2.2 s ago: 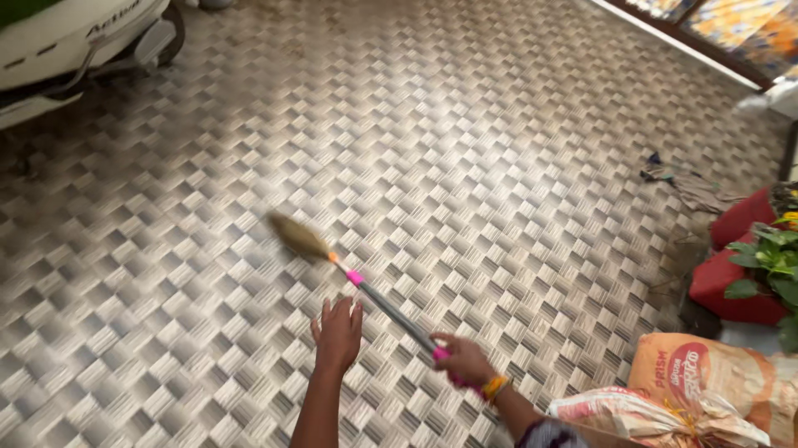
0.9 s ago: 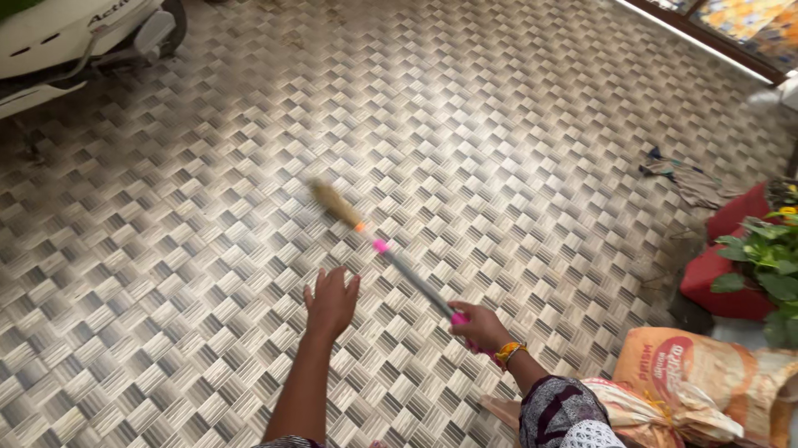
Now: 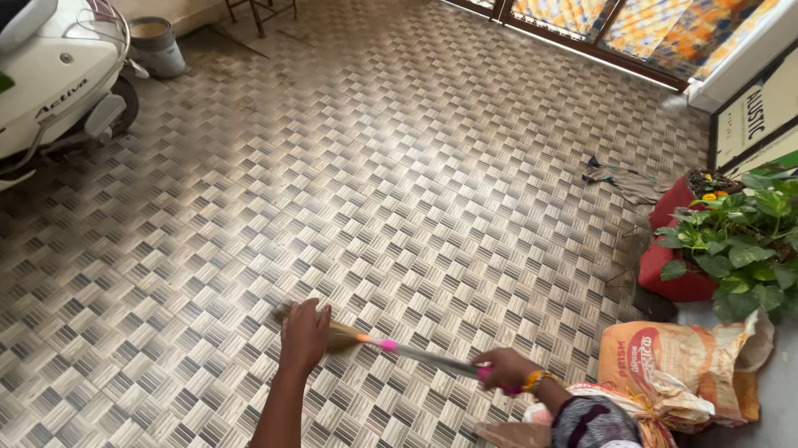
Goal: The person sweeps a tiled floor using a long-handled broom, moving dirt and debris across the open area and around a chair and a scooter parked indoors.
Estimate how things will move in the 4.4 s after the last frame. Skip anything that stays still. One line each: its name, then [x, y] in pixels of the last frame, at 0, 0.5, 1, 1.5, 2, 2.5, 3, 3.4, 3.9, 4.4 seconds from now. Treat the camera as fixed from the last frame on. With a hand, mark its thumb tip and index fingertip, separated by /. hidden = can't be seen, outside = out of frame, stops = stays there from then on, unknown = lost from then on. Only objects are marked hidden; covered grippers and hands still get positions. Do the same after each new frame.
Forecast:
grass broom with grey and pink handle: [405, 350] [360, 284] [327, 301] [230, 298] [309, 288] [239, 293] [342, 275] [320, 290] [304, 297] [351, 287]
left hand: [328, 308]/[317, 303] [306, 314]/[295, 306] [256, 312]/[244, 307] [224, 323]/[213, 319] [204, 336]/[194, 334] [231, 325]/[217, 325] [280, 343]/[267, 345] [294, 350]/[278, 351] [293, 351]/[279, 351] [316, 339]/[301, 340]
right hand: [484, 389]/[470, 362] [405, 369]/[408, 332] [378, 343]/[372, 324] [303, 361]/[299, 331] [348, 343]/[347, 322] [318, 338]/[307, 314] [390, 316]/[384, 300] [383, 324]/[375, 304] [364, 346]/[356, 321] [407, 313]/[397, 299]

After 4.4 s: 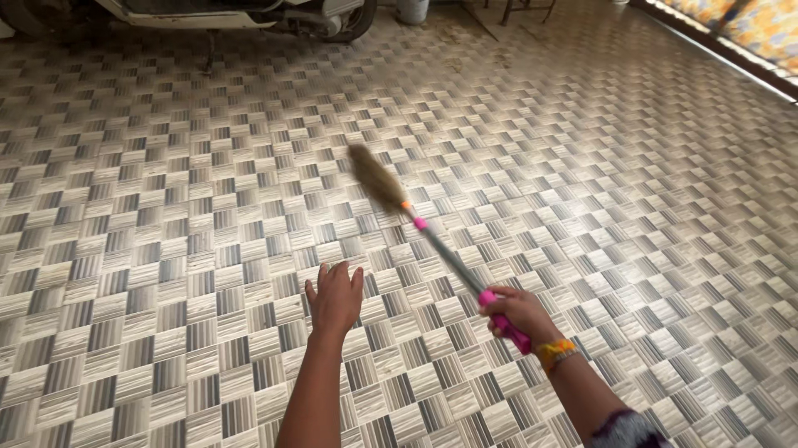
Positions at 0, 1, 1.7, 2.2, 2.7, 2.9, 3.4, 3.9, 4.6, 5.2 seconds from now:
grass broom with grey and pink handle: [433, 239] [525, 259] [574, 301] [637, 312] [577, 319] [589, 289] [527, 293] [523, 240] [493, 224] [457, 232]
left hand: [360, 270]/[346, 264] [458, 283]/[445, 280] [500, 287]/[486, 280] [503, 292]/[488, 283] [469, 292]/[455, 281] [458, 292]/[443, 283] [421, 284]/[406, 273] [385, 274]/[370, 265] [362, 275]/[348, 268] [335, 283]/[322, 276]
right hand: [481, 311]/[477, 292] [618, 359]/[610, 330] [704, 435]/[686, 389] [683, 432]/[690, 395] [673, 439]/[670, 396] [618, 386]/[632, 357] [625, 380]/[612, 356] [592, 337]/[590, 313] [518, 310]/[532, 284] [467, 313]/[478, 291]

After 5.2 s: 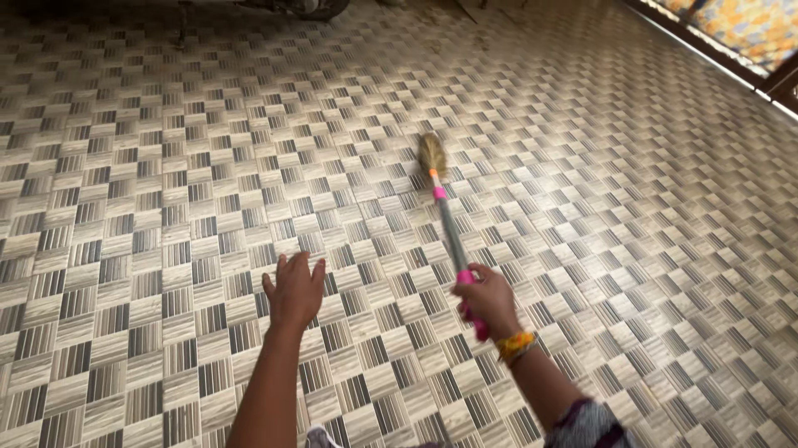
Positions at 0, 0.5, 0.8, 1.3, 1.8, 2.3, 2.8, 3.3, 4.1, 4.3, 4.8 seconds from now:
grass broom with grey and pink handle: [444, 210] [309, 215] [388, 186] [429, 214] [524, 217] [566, 247] [527, 228] [312, 178] [343, 143] [365, 151] [371, 184]
left hand: [321, 261]/[306, 256] [316, 248]/[302, 241] [306, 255]/[291, 249] [353, 258]/[340, 253] [396, 242]/[381, 234] [425, 242]/[411, 233] [374, 242]/[361, 235] [291, 198]/[281, 199] [257, 189]/[247, 184] [266, 192]/[256, 188] [296, 209]/[287, 206]
right hand: [453, 290]/[464, 269] [374, 268]/[371, 251] [412, 228]/[412, 229] [501, 282]/[497, 264] [574, 295]/[576, 275] [608, 326]/[609, 309] [556, 302]/[561, 286] [389, 253]/[389, 230] [347, 184]/[352, 189] [352, 210]/[371, 201] [415, 241]/[420, 232]

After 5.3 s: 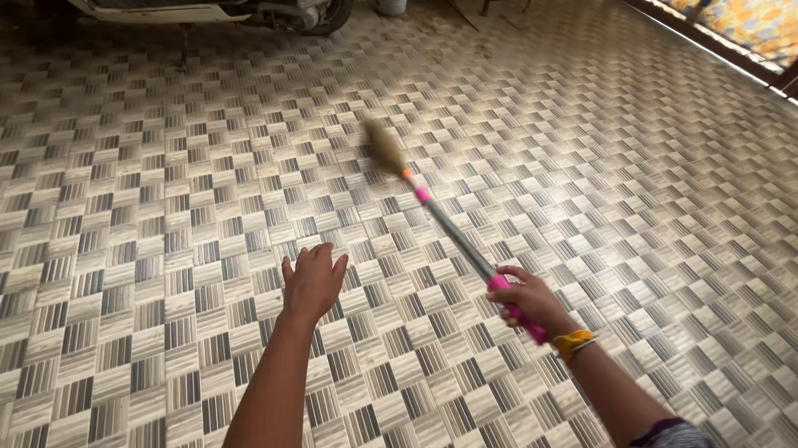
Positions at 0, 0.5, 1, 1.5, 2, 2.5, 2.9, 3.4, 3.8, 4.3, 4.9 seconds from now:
grass broom with grey and pink handle: [436, 213] [491, 224] [486, 240] [482, 295] [517, 321] [597, 307] [672, 360] [733, 431] [711, 381] [691, 319] [600, 281]
left hand: [344, 258]/[329, 246] [357, 274]/[341, 260] [367, 275]/[354, 266] [393, 257]/[379, 246] [421, 269]/[408, 260] [453, 278]/[440, 268] [500, 279]/[484, 269] [540, 293]/[523, 282] [547, 299]/[531, 289] [522, 291]/[504, 279] [455, 283]/[440, 275]
right hand: [489, 296]/[493, 272] [504, 294]/[517, 278] [566, 306]/[558, 287] [624, 359]/[601, 332] [685, 420]/[655, 377] outside/[736, 401] outside outside outside outside/[784, 430] [641, 377]/[647, 348]

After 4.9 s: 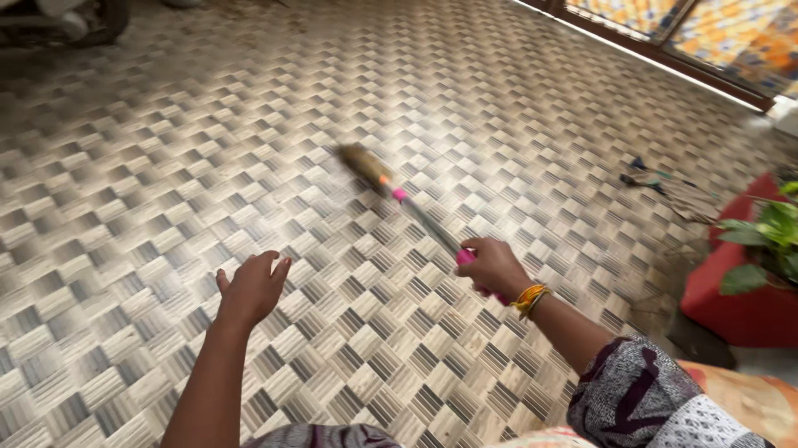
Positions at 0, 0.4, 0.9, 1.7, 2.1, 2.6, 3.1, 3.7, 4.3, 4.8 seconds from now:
grass broom with grey and pink handle: [411, 208] [367, 233] [357, 188] [261, 198] [188, 178] [73, 234] outside [10, 175] [91, 162] [169, 139]
left hand: [288, 260]/[278, 257] [270, 267]/[263, 265] [250, 275]/[242, 275] [182, 252]/[176, 253] [99, 262]/[94, 262] [19, 280]/[13, 281] outside outside outside [44, 152]/[40, 157]
right hand: [459, 273]/[463, 248] [470, 275]/[463, 255] [432, 258]/[436, 234] [337, 251]/[344, 232] [256, 266]/[270, 242] [167, 293]/[179, 272] [44, 302]/[88, 272] [56, 271]/[98, 259] [118, 246]/[161, 226] [194, 214]/[216, 194]

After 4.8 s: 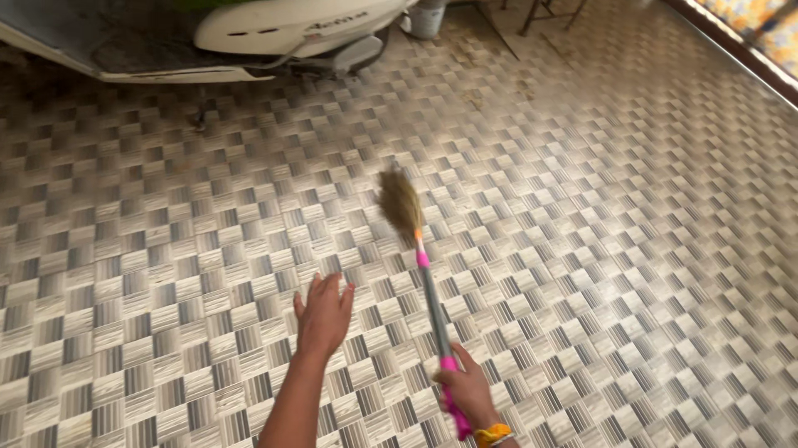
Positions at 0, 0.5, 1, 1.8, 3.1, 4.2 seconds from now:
grass broom with grey and pink handle: [428, 279] [456, 268] [455, 270] [402, 262] [258, 257] [304, 168]
left hand: [350, 288]/[338, 277] [375, 271]/[361, 262] [390, 284]/[376, 275] [301, 287]/[288, 279] [197, 277]/[190, 267] [302, 211]/[292, 207]
right hand: [434, 379]/[447, 346] [470, 352]/[479, 326] [473, 361]/[482, 335] [410, 354]/[428, 321] [298, 337]/[314, 305] [333, 236]/[343, 219]

